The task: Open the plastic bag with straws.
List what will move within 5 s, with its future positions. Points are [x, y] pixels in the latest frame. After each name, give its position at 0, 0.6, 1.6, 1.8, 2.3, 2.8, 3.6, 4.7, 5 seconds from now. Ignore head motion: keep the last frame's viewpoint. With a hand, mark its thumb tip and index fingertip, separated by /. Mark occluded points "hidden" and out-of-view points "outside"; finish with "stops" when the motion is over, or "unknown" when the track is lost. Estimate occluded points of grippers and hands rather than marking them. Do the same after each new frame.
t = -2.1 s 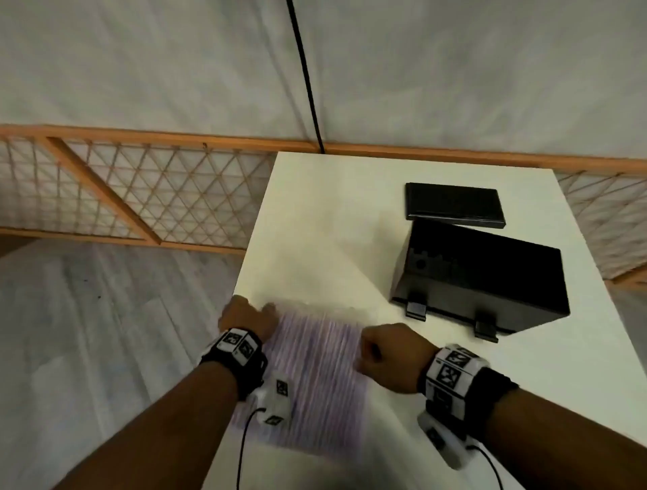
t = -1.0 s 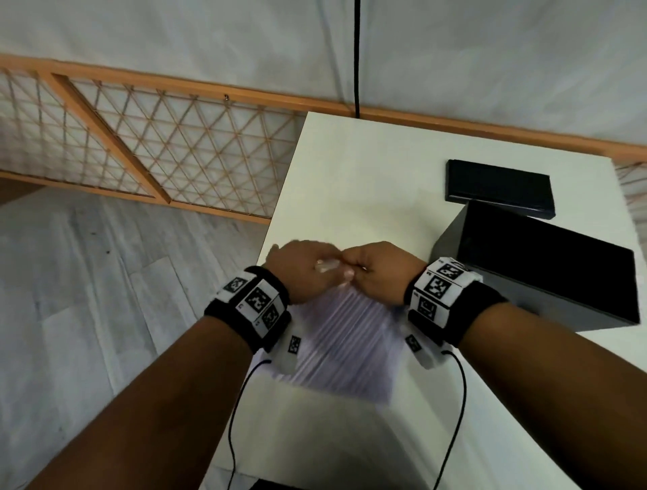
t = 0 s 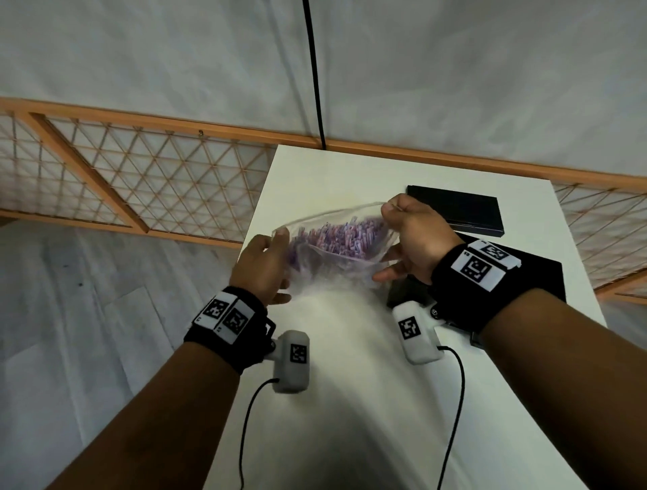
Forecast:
clear plastic bag: [337, 248] [356, 219] [467, 186] [454, 202] [459, 213] [464, 218] [470, 226] [496, 221] [501, 220]
bundle of pink and blue striped straws: [339, 245] [363, 230] [481, 180] [465, 202] [464, 217] [472, 226] [473, 242] [501, 243] [505, 242]
left hand: [283, 227]/[291, 248] [305, 207]/[349, 221] [482, 263]/[463, 215] [465, 272]/[447, 229] [470, 272]/[450, 228] [492, 269]/[468, 227] [471, 235]/[470, 204] [449, 167]/[462, 168] [444, 160]/[481, 166]
right hand: [381, 208]/[376, 225] [392, 200]/[406, 209] [467, 239]/[486, 183] [469, 264]/[488, 200] [471, 272]/[493, 212] [459, 274]/[464, 229] [499, 253]/[509, 209] [545, 206]/[558, 213] [555, 212]/[563, 206]

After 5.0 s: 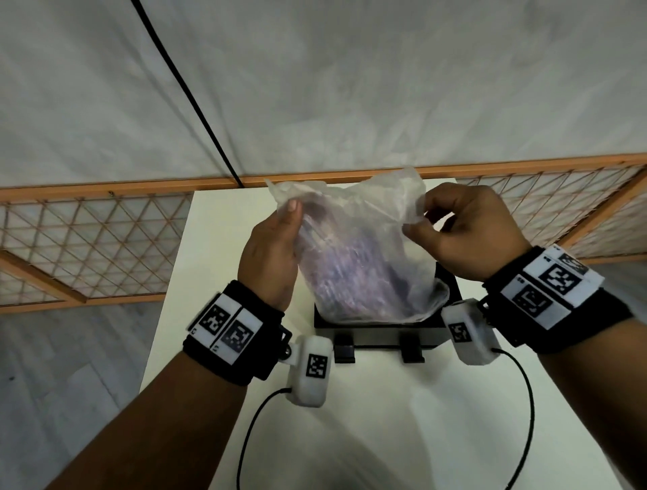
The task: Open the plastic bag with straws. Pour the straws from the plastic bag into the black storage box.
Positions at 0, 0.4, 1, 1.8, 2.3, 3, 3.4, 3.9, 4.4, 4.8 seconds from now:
clear plastic bag: [359, 245] [378, 249] [370, 237] [366, 240] [361, 211] [367, 123] [323, 122] [292, 206] [241, 270] [253, 317]
bundle of pink and blue striped straws: [349, 271] [357, 282] [357, 277] [351, 276] [347, 277] [350, 295] stops
black storage box: [384, 321] [384, 321] [384, 321] [384, 321] [384, 321] [384, 321] [384, 321] [384, 321] [384, 321] [402, 318]
left hand: [293, 200]/[327, 199] [307, 192]/[328, 189] [348, 226]/[347, 205] [341, 191]/[344, 189] [327, 196]/[336, 192] [318, 192]/[296, 154] [356, 191]/[344, 187] [285, 196]/[271, 174] [242, 287]/[228, 280] [280, 348]/[268, 331]
right hand: [400, 229]/[411, 220] [425, 230]/[427, 182] [408, 196]/[424, 194] [404, 205]/[422, 200] [398, 157]/[426, 159] [461, 16]/[493, 23] [392, 96]/[378, 18] [363, 220]/[341, 175] [392, 337]/[412, 330] [392, 335]/[403, 334]

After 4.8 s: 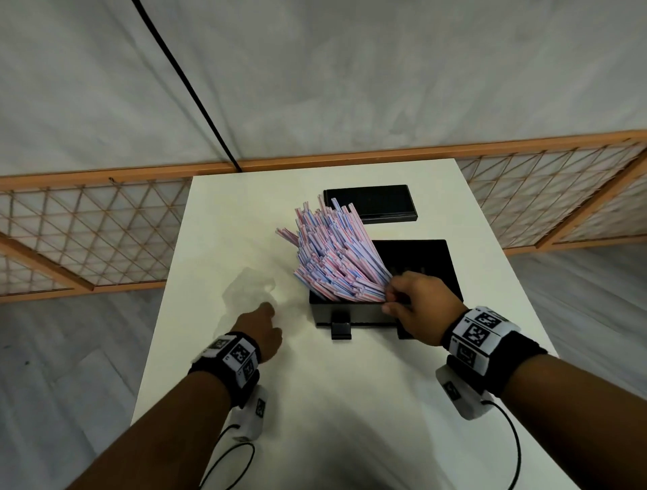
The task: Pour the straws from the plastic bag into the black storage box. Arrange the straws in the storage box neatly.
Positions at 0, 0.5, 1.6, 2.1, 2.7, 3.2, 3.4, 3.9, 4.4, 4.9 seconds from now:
clear plastic bag: [249, 293] [210, 321] stops
bundle of pink and blue striped straws: [339, 258] [339, 258] [350, 258] [346, 255] [333, 251] [336, 254] [333, 256] [325, 255] [331, 257] [334, 257]
left hand: [278, 325]/[266, 310] [289, 327]/[276, 314] [335, 271]/[333, 303] [322, 266]/[302, 300] [341, 272]/[337, 301] [336, 273]/[315, 290] [333, 273]/[323, 292] [328, 274]/[325, 302] [325, 268]/[323, 309] [328, 267]/[328, 297]
right hand: [385, 310]/[396, 308] [375, 321]/[387, 311] [369, 314]/[385, 315] [379, 304]/[407, 287] [380, 287]/[369, 263] [388, 298]/[397, 275] [381, 301]/[378, 273] [374, 284]/[383, 255] [365, 305]/[384, 312] [352, 317]/[351, 299]

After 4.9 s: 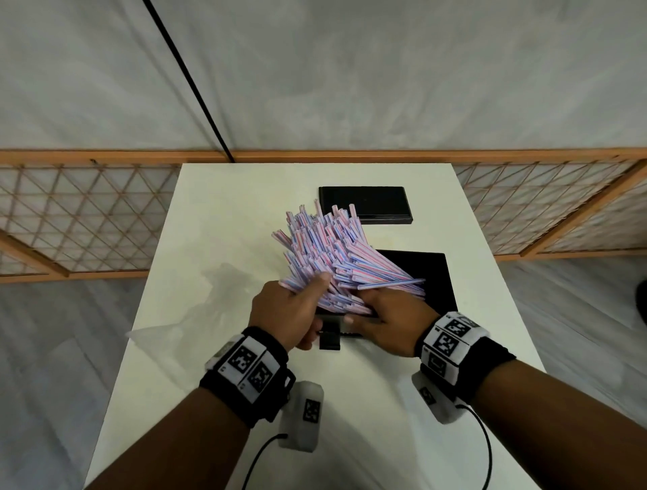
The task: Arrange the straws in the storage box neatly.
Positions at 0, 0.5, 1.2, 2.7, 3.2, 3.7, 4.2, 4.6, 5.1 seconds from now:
left hand: [324, 268]/[322, 300] [318, 261]/[295, 293] [328, 259]/[328, 286] [313, 263]/[311, 291] [321, 255]/[309, 258] [335, 272]/[321, 264] [332, 264]/[322, 258] [318, 260]/[311, 276] [331, 239]/[317, 247]
right hand: [346, 321]/[344, 302] [358, 312]/[369, 304] [346, 303]/[355, 300] [358, 311]/[380, 294] [354, 313]/[366, 316] [341, 311]/[343, 288] [385, 303]/[383, 274] [377, 270]/[396, 262] [354, 296]/[359, 266]

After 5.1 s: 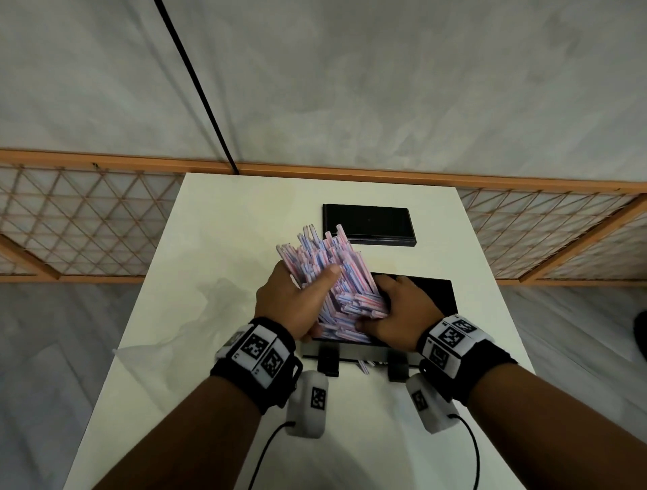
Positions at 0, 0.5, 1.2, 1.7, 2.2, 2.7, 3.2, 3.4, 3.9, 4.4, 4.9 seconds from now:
left hand: [337, 264]/[321, 270] [325, 274]/[288, 272] [338, 266]/[325, 246] [315, 277]/[302, 276] [341, 317]/[312, 293] [335, 291]/[322, 280] [340, 289]/[322, 277] [342, 288]/[322, 277] [332, 280]/[304, 267] [310, 268]/[292, 263] [331, 285]/[309, 278]
right hand: [356, 323]/[363, 291] [365, 311]/[383, 280] [341, 308]/[341, 266] [374, 318]/[408, 312] [364, 342]/[377, 339] [344, 360]/[362, 346] [348, 360]/[340, 327] [341, 357]/[336, 322] [332, 356]/[350, 335] [328, 353]/[360, 340] [317, 349]/[339, 326]

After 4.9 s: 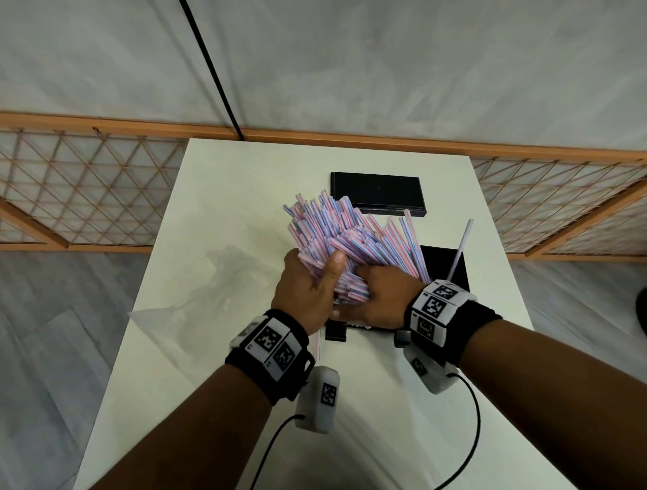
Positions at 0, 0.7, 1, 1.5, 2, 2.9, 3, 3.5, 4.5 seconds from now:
single striped straw: [318, 345] [318, 345] [318, 345] [318, 345] [318, 345] [320, 332] [319, 336] [314, 358] [338, 299]
single striped straw: [460, 250] [459, 269] [459, 276] [425, 251] hidden hidden hidden hidden hidden
left hand: [343, 251]/[319, 246] [354, 283]/[320, 264] [357, 291]/[325, 273] [360, 294]/[321, 274] [367, 298]/[329, 272] [331, 335]/[314, 322] [321, 333]/[311, 321] [322, 344]/[318, 342] [384, 309]/[372, 321]
right hand: [327, 314]/[349, 293] [432, 245]/[451, 240] [452, 248]/[457, 241] [402, 249]/[425, 234] [382, 284]/[385, 262] [372, 323]/[395, 303] [375, 322]/[404, 303] [374, 321]/[408, 310] [387, 325]/[383, 314]

